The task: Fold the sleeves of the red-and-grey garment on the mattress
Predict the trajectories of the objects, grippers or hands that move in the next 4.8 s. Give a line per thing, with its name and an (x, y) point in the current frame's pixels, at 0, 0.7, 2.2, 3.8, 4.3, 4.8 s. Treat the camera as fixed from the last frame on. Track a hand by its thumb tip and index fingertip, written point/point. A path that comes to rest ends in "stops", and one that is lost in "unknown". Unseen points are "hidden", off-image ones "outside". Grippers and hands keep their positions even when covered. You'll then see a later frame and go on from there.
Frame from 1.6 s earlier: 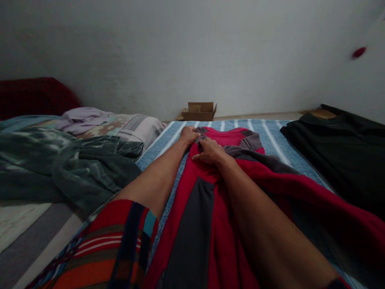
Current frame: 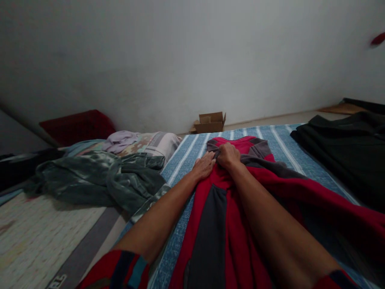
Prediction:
red-and-grey fleece jacket: (236, 205) (234, 201) (244, 204) (248, 214) (247, 219) (244, 220)
right hand: (217, 156)/(218, 152) (226, 151)/(227, 151) (349, 196)/(344, 203) unknown

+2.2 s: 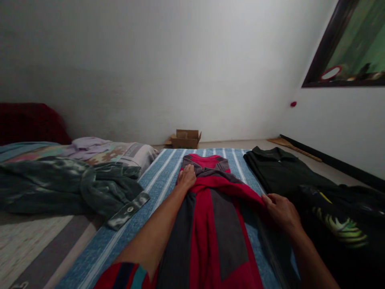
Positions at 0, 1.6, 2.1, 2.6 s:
left hand: (193, 173)/(193, 168) (204, 176)/(195, 170) (203, 175)/(195, 169) (202, 186)/(197, 176)
right hand: (263, 195)/(263, 201) (312, 210)/(313, 194) (308, 166)/(312, 154) (304, 166)/(306, 156)

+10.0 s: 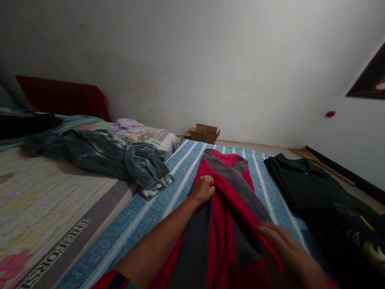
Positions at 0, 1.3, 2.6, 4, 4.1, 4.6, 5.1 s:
right hand: (268, 248)/(255, 232) (232, 188)/(226, 182) (226, 183)/(225, 186) (222, 185)/(223, 189) (222, 186)/(222, 189) (221, 188)/(222, 191) (218, 191)/(219, 194)

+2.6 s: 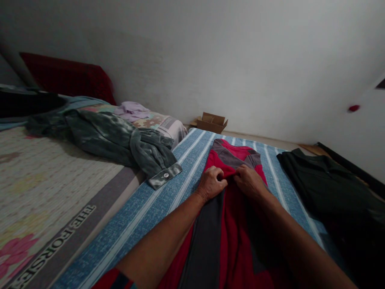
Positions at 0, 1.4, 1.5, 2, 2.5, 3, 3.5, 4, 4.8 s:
red-and-grey fleece jacket: (232, 199) (230, 200) (231, 200) (230, 202) (230, 203) (230, 204) (230, 204) (231, 203) (236, 206)
left hand: (223, 181)/(223, 180) (223, 180)/(224, 177) (221, 179)/(223, 177) (220, 179)/(223, 177) (220, 179)/(222, 176) (218, 180)/(222, 178) (216, 181)/(220, 179) (222, 181)/(225, 179) (231, 180)/(232, 182)
right hand: (236, 176)/(235, 179) (233, 177)/(233, 182) (233, 179)/(232, 182) (232, 181)/(232, 184) (229, 185)/(229, 188) (238, 186)/(236, 187) (235, 189)/(234, 192) (240, 190)/(236, 187) outside/(328, 276)

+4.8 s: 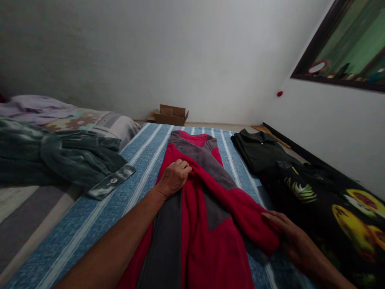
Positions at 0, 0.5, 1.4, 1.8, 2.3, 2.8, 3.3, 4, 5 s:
left hand: (188, 172)/(190, 173) (185, 172)/(187, 174) (191, 174)/(192, 176) (188, 176)/(191, 178) (192, 177)/(197, 178) (190, 179)/(193, 181) (189, 179)/(193, 181) (193, 180)/(196, 181) (193, 180)/(194, 182)
right hand: (279, 238)/(261, 217) (291, 209)/(286, 200) (285, 215)/(280, 212) (289, 213)/(283, 210) (277, 220)/(272, 211) (285, 217)/(281, 213) (288, 229)/(270, 220) (230, 182)/(238, 190) (239, 186)/(246, 194)

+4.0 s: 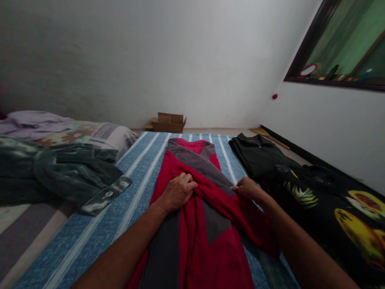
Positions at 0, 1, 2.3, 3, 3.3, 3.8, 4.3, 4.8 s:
red-and-grey fleece jacket: (191, 199) (192, 201) (194, 205) (194, 203) (194, 203) (194, 203) (194, 207) (193, 209)
left hand: (192, 189)/(195, 189) (192, 189)/(194, 191) (237, 213)/(234, 215) (238, 209)/(235, 210) (231, 210)/(231, 210) (229, 216)/(229, 218) (232, 221)/(230, 221) (231, 222)/(230, 222)
right hand: (230, 189)/(239, 196) (240, 192)/(248, 200) (255, 206)/(258, 204) (261, 207)/(260, 205) (260, 215)/(260, 213) (263, 211)/(261, 215) (272, 239)/(273, 236) (271, 234)/(273, 213)

